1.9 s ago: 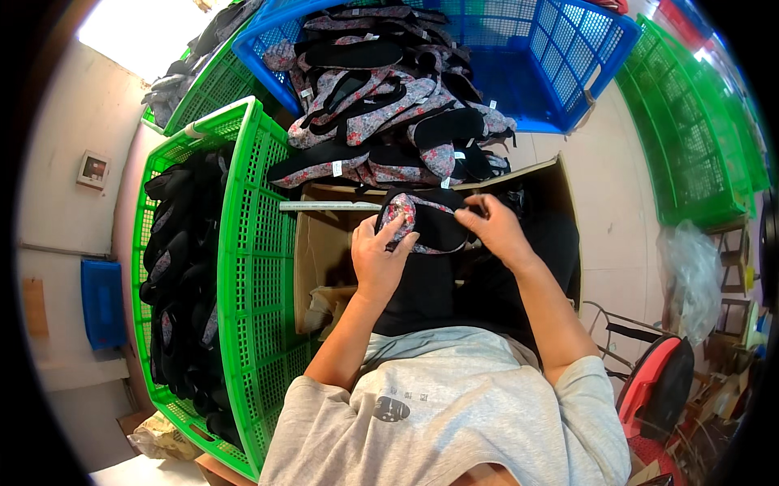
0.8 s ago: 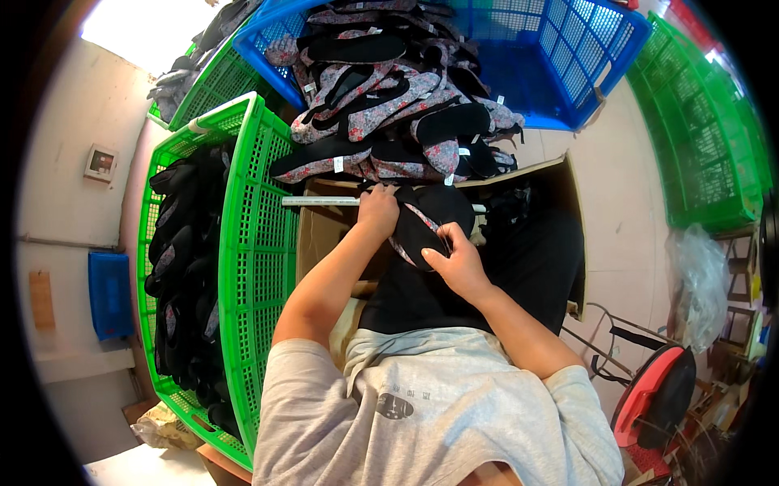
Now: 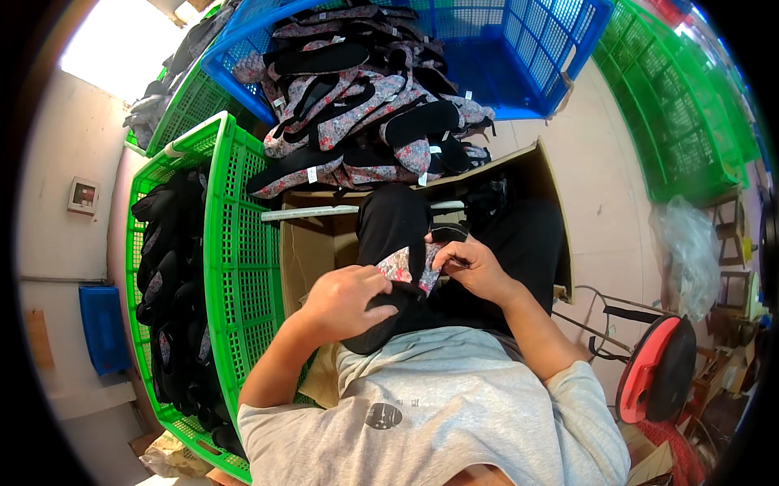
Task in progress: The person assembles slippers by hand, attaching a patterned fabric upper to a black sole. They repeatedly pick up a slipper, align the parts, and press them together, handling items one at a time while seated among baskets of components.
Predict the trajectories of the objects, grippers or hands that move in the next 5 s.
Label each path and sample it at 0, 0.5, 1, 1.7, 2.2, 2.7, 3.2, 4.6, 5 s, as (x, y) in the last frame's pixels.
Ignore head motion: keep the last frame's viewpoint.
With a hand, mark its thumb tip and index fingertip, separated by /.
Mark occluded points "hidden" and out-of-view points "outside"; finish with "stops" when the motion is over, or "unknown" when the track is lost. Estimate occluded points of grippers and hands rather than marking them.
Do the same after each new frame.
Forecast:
black slipper with floral lining: (392, 286) (384, 304) (390, 301) (392, 302) (391, 302) (390, 302) (391, 302) (392, 301) (403, 292)
small metal thread snips: (459, 259) (462, 263) (468, 261) (441, 279) (438, 275) (438, 272) (439, 274) (448, 264) (442, 278)
left hand: (391, 309)/(383, 290) (417, 280)/(416, 265) (434, 265)/(427, 264) (440, 261)/(434, 262) (440, 262)/(434, 262) (441, 261)/(435, 262) (443, 260)/(435, 264) (419, 274)/(433, 262) (417, 262)/(424, 254)
right hand: (444, 268)/(434, 263) (444, 272)/(438, 267) (455, 264)/(446, 260) (442, 286)/(446, 288) (440, 281)/(445, 284) (442, 275)/(445, 282) (443, 276)/(447, 280) (455, 264)/(441, 266) (444, 283)/(441, 279)

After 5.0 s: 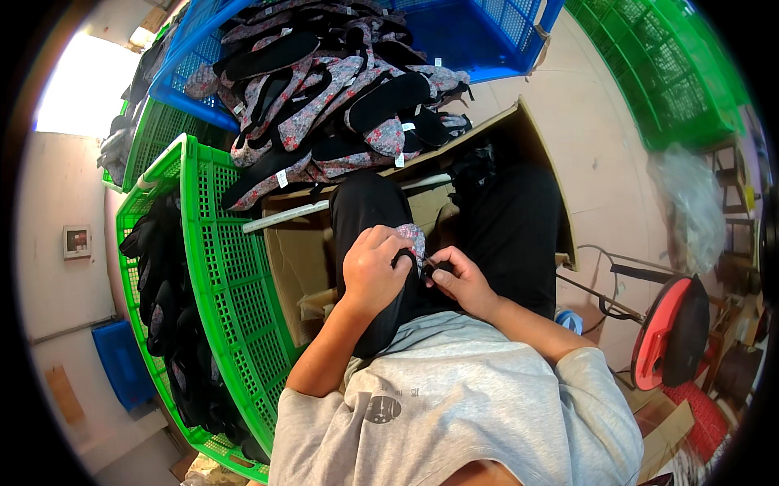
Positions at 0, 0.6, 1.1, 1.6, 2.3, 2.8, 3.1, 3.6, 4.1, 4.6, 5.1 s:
black slipper with floral lining: (392, 289) (393, 285) (393, 284) (394, 285) (401, 277) (401, 277) (401, 277) (404, 266) (421, 247) (465, 197) (406, 249)
small metal thread snips: (432, 266) (424, 258) (424, 257) (437, 241) (426, 249) (425, 248) (425, 247) (437, 213) (455, 191) (523, 177) (451, 204)
left hand: (403, 254)/(407, 246) (404, 250)/(407, 242) (407, 252)/(410, 243) (405, 258)/(401, 250) (409, 258)/(411, 258) (410, 259)/(411, 258) (411, 259)/(413, 257) (411, 260)/(413, 260) (411, 249)/(414, 242) (441, 211)/(451, 176) (387, 205)/(403, 196)
right hand: (434, 272)/(432, 268) (424, 269)/(425, 267) (425, 266)/(427, 266) (444, 246)/(441, 246) (435, 260)/(441, 254) (432, 256)/(437, 252) (432, 254)/(438, 250) (436, 223)/(440, 222) (448, 208)/(440, 193) (487, 186)/(501, 152) (433, 232)/(429, 188)

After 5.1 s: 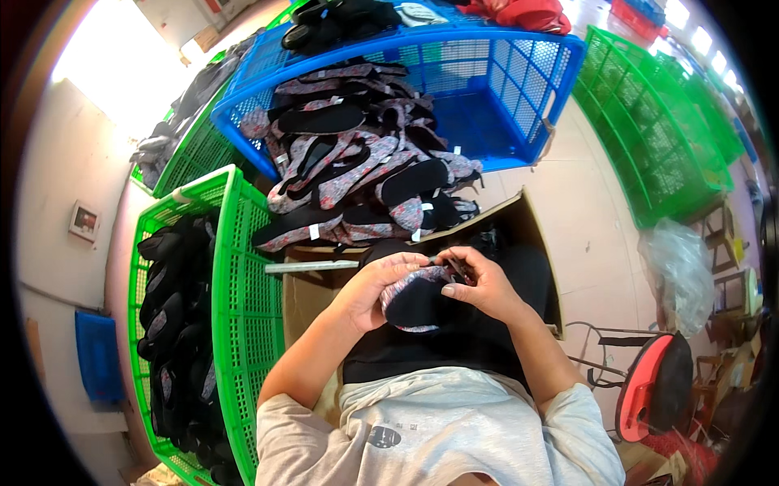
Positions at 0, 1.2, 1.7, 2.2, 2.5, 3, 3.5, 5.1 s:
black slipper with floral lining: (420, 301) (398, 326) (396, 317) (392, 310) (394, 300) (400, 306) (399, 307) (417, 322)
small metal thread snips: (459, 270) (428, 284) (426, 270) (430, 269) (428, 265) (428, 271) (430, 275) (433, 269)
left hand: (411, 263)/(423, 259) (396, 344)/(405, 322) (382, 331)/(397, 307) (379, 285)/(388, 270) (389, 273)/(397, 254) (403, 284)/(403, 274) (395, 263)/(390, 246) (405, 269)/(410, 253)
right hand: (443, 290)/(442, 257) (421, 312)/(417, 295) (402, 291)/(417, 280) (410, 286)/(417, 279) (409, 283)/(417, 275) (410, 290)/(418, 281) (412, 294)/(420, 284) (415, 284)/(426, 277)

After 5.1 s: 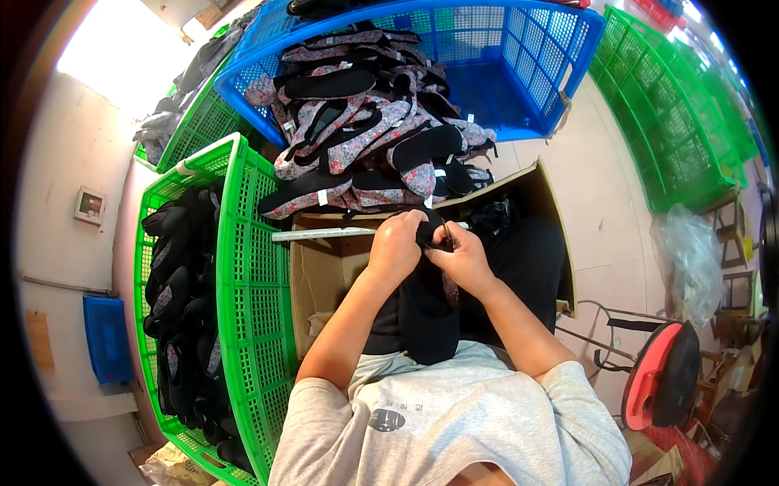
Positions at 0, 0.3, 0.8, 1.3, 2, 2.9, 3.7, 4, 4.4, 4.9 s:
black slipper with floral lining: (428, 292) (422, 294) (415, 294) (412, 295) (411, 292) (391, 273) (376, 250) (396, 257) (405, 269) (404, 265)
small metal thread snips: (447, 237) (451, 236) (461, 251) (465, 263) (464, 261) (473, 247) (460, 252) (482, 245) (482, 247) (490, 242)
left hand: (417, 237)/(422, 219) (415, 234)/(423, 219) (400, 254)/(403, 238) (387, 273)/(389, 270) (380, 267)/(384, 259) (358, 249)/(384, 243) (353, 252)/(345, 237) (317, 252)/(313, 235) (323, 246)/(336, 251) (367, 269)/(365, 263)
right hand: (427, 252)/(439, 245) (429, 254)/(441, 246) (434, 264)/(444, 256) (445, 274)/(447, 264) (440, 268)/(447, 266) (456, 252)/(447, 241) (448, 254)/(435, 249) (465, 247)/(455, 244) (465, 248)/(455, 247) (477, 240)/(461, 237)

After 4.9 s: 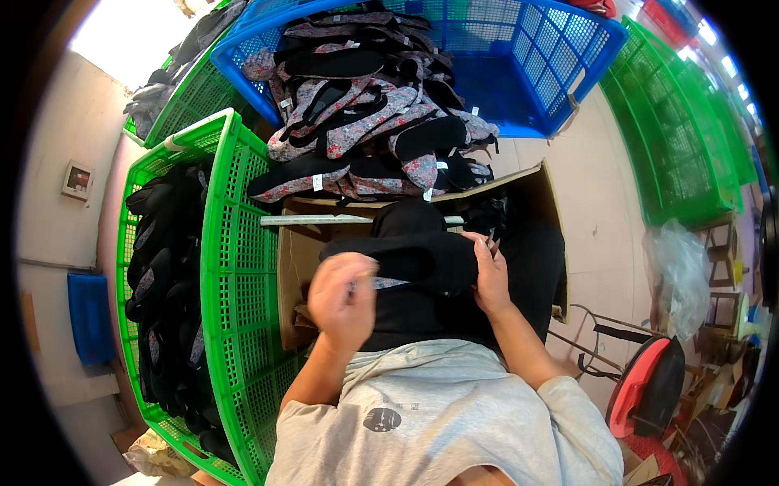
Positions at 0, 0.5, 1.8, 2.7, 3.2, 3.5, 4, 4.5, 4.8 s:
black slipper with floral lining: (402, 261) (402, 275) (399, 297) (439, 227) (432, 238) (442, 236) stops
small metal thread snips: (493, 244) hidden (485, 268) hidden hidden hidden hidden hidden hidden
left hand: (366, 267)/(365, 261) (428, 269)/(440, 261) (462, 307)/(459, 273) (451, 279)/(438, 272) (457, 311)/(438, 302) (447, 299)/(439, 285) (443, 297)/(436, 286) (455, 290)/(445, 280) (450, 285)/(443, 284)
right hand: (479, 240)/(463, 236) (470, 263)/(455, 250) (469, 283)/(457, 249) (458, 261)/(437, 254) (457, 258)/(436, 257) (468, 251)/(437, 252) (472, 248)/(438, 250) (461, 253)/(436, 258) (461, 255)/(436, 259)

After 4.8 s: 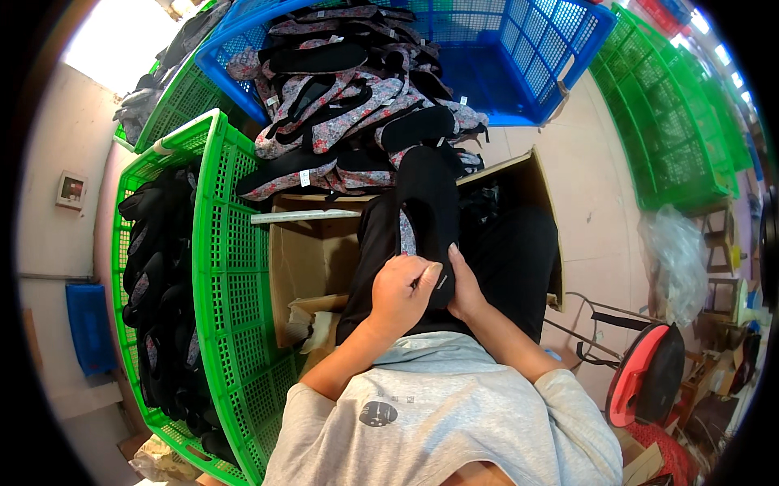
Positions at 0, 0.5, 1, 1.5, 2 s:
left hand: (439, 275)/(433, 274) (429, 290)/(419, 279) (419, 286)/(406, 274) (428, 298)/(423, 306) (428, 273)/(422, 266)
right hand: (451, 245)/(426, 250) (456, 239)/(427, 246) (453, 235)/(428, 246) (469, 241)/(428, 239) (460, 239)/(425, 241)

